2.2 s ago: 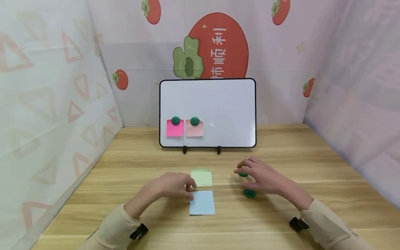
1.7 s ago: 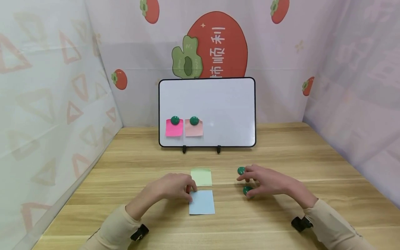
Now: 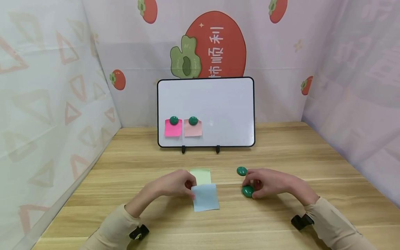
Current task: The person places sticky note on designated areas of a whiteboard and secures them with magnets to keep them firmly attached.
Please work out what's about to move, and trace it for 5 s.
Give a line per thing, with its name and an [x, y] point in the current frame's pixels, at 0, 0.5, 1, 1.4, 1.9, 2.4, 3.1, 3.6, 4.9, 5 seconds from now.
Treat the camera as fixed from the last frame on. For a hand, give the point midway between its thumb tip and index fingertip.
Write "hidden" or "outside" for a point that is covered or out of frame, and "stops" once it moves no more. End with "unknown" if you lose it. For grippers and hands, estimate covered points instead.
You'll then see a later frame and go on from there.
light blue sticky note: [205, 197] [208, 193] [206, 194] [205, 191] [207, 185] [211, 169] [217, 151] [219, 139] [215, 126] [215, 125]
left hand: [193, 198] [197, 193] [198, 190] [197, 186] [199, 180] [203, 166] [210, 148] [213, 137] [209, 121] [209, 120]

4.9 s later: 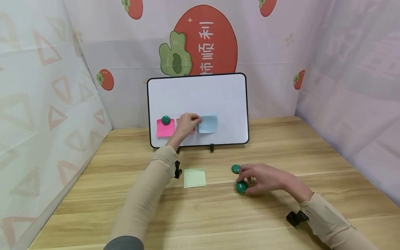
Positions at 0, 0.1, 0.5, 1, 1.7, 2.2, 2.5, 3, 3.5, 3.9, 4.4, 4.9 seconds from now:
round green magnet: [241, 187] [241, 187] [241, 187] [240, 185] [225, 161] [219, 144] [216, 137] [209, 126] [208, 121] stops
right hand: [242, 189] [242, 189] [242, 189] [241, 187] [226, 163] [220, 146] [216, 138] [210, 127] [209, 122] stops

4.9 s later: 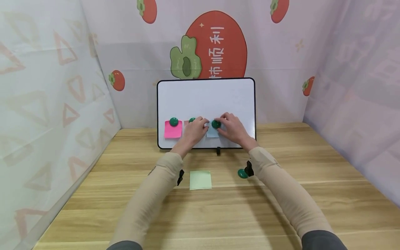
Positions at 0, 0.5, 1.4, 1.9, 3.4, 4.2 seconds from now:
left hand: [209, 125] [207, 132] [200, 149] [196, 158] [191, 177] [191, 179]
right hand: [216, 125] [219, 129] [223, 145] [228, 154] [236, 168] [241, 172]

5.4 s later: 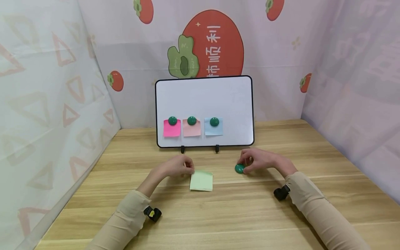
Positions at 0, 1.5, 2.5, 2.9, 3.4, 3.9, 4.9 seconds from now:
light green sticky note: [201, 181] [211, 162] [227, 138] [230, 133] [235, 129] stops
round green magnet: [240, 169] [238, 162] [238, 163] [238, 163] [239, 163] [239, 163] [241, 155]
left hand: [192, 173] [200, 155] [218, 131] [221, 128] [226, 123] [226, 118] [228, 119]
right hand: [241, 170] [239, 164] [239, 165] [240, 165] [240, 165] [239, 164] [242, 157]

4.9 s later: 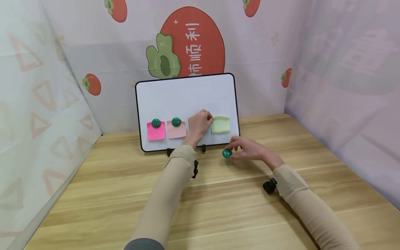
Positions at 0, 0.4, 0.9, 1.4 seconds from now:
round green magnet: [227, 153] [223, 137] [221, 119] [220, 116]
right hand: [228, 156] [225, 138] [222, 120] [221, 117]

